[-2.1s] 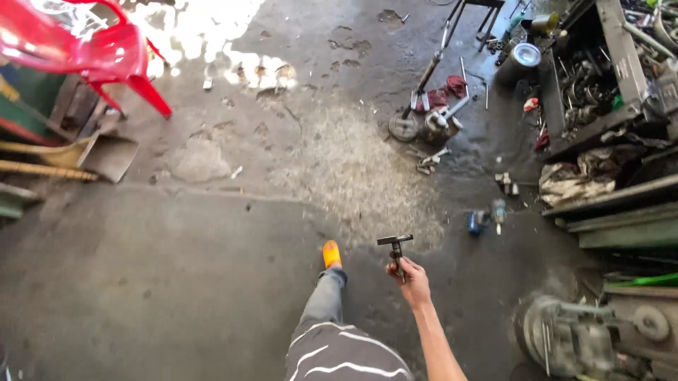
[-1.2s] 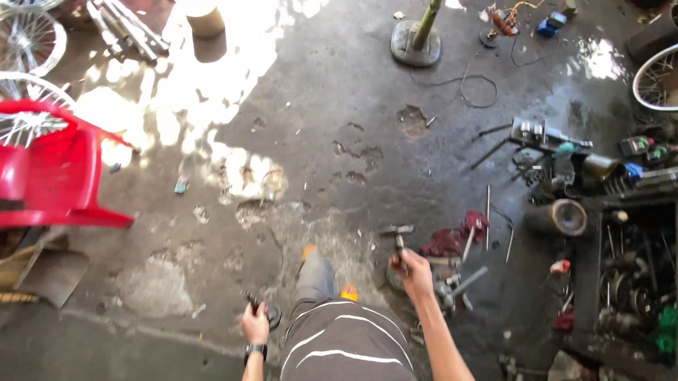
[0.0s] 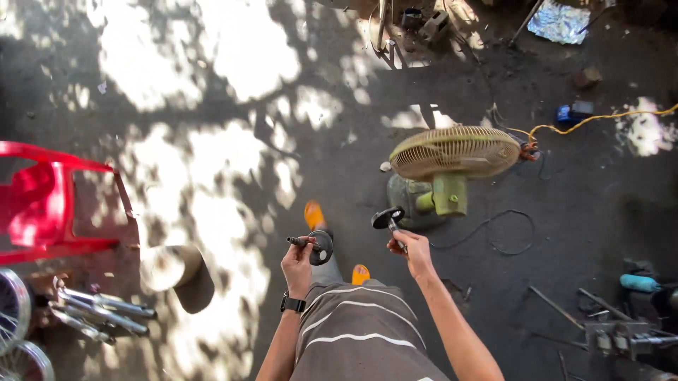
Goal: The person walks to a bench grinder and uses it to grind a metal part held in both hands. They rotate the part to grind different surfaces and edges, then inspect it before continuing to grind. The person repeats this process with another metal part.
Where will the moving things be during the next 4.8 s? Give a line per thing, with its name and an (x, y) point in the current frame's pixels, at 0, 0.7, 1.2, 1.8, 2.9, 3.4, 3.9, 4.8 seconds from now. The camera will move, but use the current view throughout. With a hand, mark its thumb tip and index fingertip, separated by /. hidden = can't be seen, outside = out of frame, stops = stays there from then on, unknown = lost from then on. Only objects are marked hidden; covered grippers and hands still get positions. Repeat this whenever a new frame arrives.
dark metal crankshaft half (disc with shaft): (390, 221) (416, 79) (437, 94) (438, 101) stops
dark metal crankshaft half (disc with shaft): (316, 247) (357, 31) (384, 41) (381, 10) outside (399, 6) (459, 18) outside
left hand: (309, 244)/(309, 238) (354, 26)/(356, 23) (383, 32)/(379, 35) (377, 4)/(378, 5) outside (403, 0)/(397, 8) (465, 2)/(457, 8) outside
right hand: (394, 233)/(392, 233) (409, 90)/(406, 92) (433, 100)/(430, 103) (431, 59)/(429, 66) outside (409, 4)/(413, 15) (457, 24)/(460, 32) outside

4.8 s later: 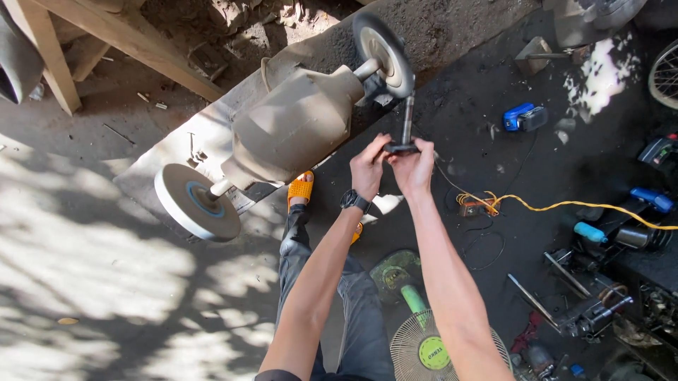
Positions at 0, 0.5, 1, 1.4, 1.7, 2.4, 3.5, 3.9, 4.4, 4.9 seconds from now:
dark metal crankshaft half (disc with shaft): (404, 142) (408, 152) (406, 147) (403, 170) (403, 110) (402, 168) (408, 133) (408, 145) (407, 170) (409, 148)
left hand: (388, 148)/(391, 136) (394, 165)/(400, 146) (389, 155)/(394, 144) (387, 182)/(400, 166) (387, 121)/(388, 113) (388, 171)/(386, 151) (386, 140)/(386, 125) (391, 149)/(397, 140) (393, 178)/(398, 163) (394, 155)/(399, 145)
right hand: (417, 137)/(407, 139) (424, 146)/(410, 153) (419, 140)/(405, 143) (415, 166)/(404, 168) (415, 98)/(403, 106) (415, 164)/(408, 169) (421, 118)/(404, 124) (420, 137)/(411, 140) (421, 165)/(408, 165) (420, 140)/(411, 141)

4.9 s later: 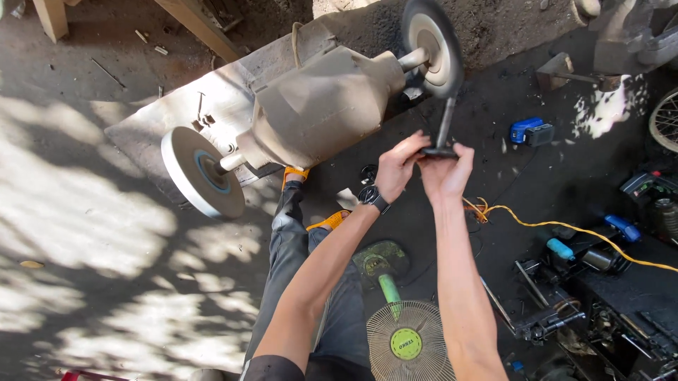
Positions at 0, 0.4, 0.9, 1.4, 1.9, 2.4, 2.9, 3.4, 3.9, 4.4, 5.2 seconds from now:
dark metal crankshaft half (disc with shaft): (440, 147) (427, 169) (442, 130) (433, 177) (440, 133) (429, 181) (437, 146) (438, 231) (462, 100) (471, 86) (473, 86)
left hand: (422, 151)/(431, 142) (420, 186)/(430, 178) (420, 132)/(428, 122) (416, 190)/(430, 180) (420, 138)/(429, 123) (416, 196)/(432, 184) (416, 150)/(417, 144) (414, 240)/(410, 234) (426, 106)/(425, 99) (438, 102)/(427, 96) (436, 102)/(425, 96)
right hand: (455, 142)/(443, 140) (448, 162)/(429, 160) (455, 125)/(446, 129) (451, 173)/(434, 176) (455, 122)/(444, 128) (455, 176)/(438, 177) (451, 137)/(440, 138) (433, 250)/(442, 227) (461, 105)/(464, 107) (464, 103)/(468, 90) (457, 107)/(471, 86)

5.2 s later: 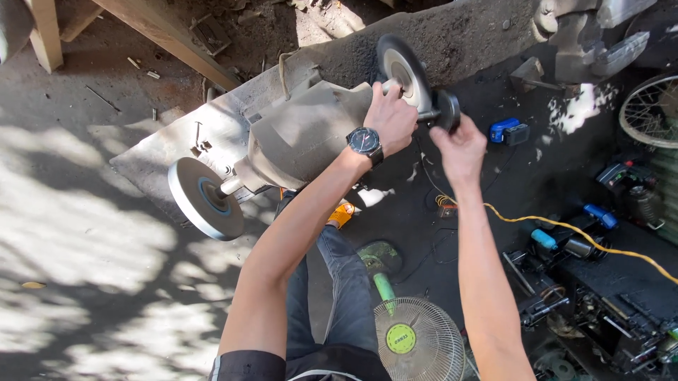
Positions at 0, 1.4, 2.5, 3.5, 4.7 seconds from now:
dark metal crankshaft half (disc with shaft): (443, 111) (442, 110) (428, 133) (440, 114) (445, 101)
left hand: (413, 125)/(402, 119) (409, 124)/(404, 119) (408, 140)/(403, 135) (413, 127)/(401, 119) (418, 117)/(408, 114)
right hand: (431, 129)/(441, 111) (446, 124)/(446, 121) (429, 145)/(427, 143) (423, 135)/(430, 119) (439, 122)/(440, 124)

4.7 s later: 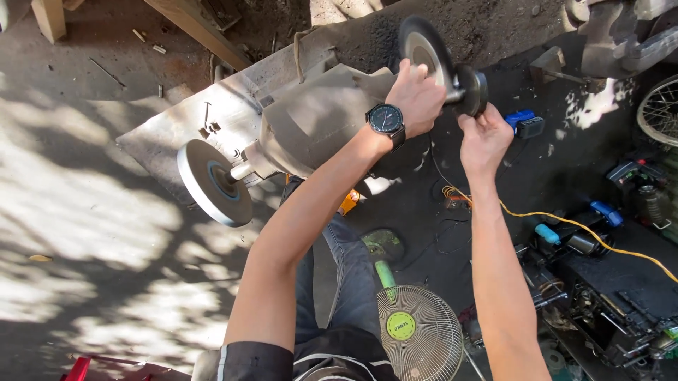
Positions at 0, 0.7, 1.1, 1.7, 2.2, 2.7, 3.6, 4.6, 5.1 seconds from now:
dark metal crankshaft half (disc with shaft): (468, 92) (447, 113) (416, 173) (420, 156) (413, 117) (419, 115) (418, 127) (434, 121) (442, 121)
left hand: (437, 107)/(427, 104) (428, 113)/(419, 116) (405, 218)/(404, 212) (409, 153)/(408, 142) (399, 126)/(394, 118) (403, 121)/(394, 117) (412, 139)/(400, 122) (423, 123)/(419, 124) (428, 123)/(426, 124)
right hand: (461, 114)/(462, 117) (456, 121)/(455, 123) (418, 182)/(419, 171) (418, 158)/(410, 167) (401, 128)/(405, 135) (409, 124)/(416, 128) (413, 144)/(420, 149) (425, 129)/(424, 130) (432, 130)/(433, 132)

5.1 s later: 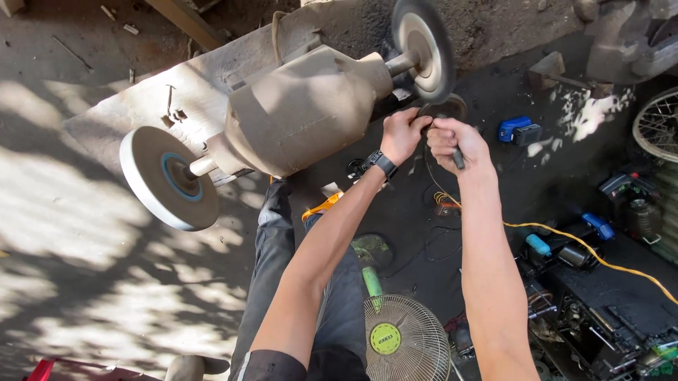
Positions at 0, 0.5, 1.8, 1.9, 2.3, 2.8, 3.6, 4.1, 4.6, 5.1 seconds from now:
dark metal crankshaft half (disc with shaft): (444, 113) (449, 125) (449, 106) (458, 108) (420, 104) (432, 114) (434, 143) (432, 99) (445, 142) (438, 99)
left hand: (427, 116)/(426, 117) (433, 124)/(429, 113) (420, 109)/(426, 107) (429, 109)/(436, 109) (394, 110)/(396, 113) (408, 123)/(415, 118) (412, 139)/(422, 130) (417, 102)/(420, 99) (437, 150)/(433, 124) (434, 104)/(425, 94)
right hand: (433, 122)/(433, 124) (435, 129)/(437, 144) (439, 110)/(451, 102) (444, 111)/(459, 104) (409, 114)/(422, 102) (417, 125)/(429, 108) (445, 155)/(436, 139) (417, 106)/(422, 103) (445, 156)/(441, 132) (465, 86)/(449, 70)

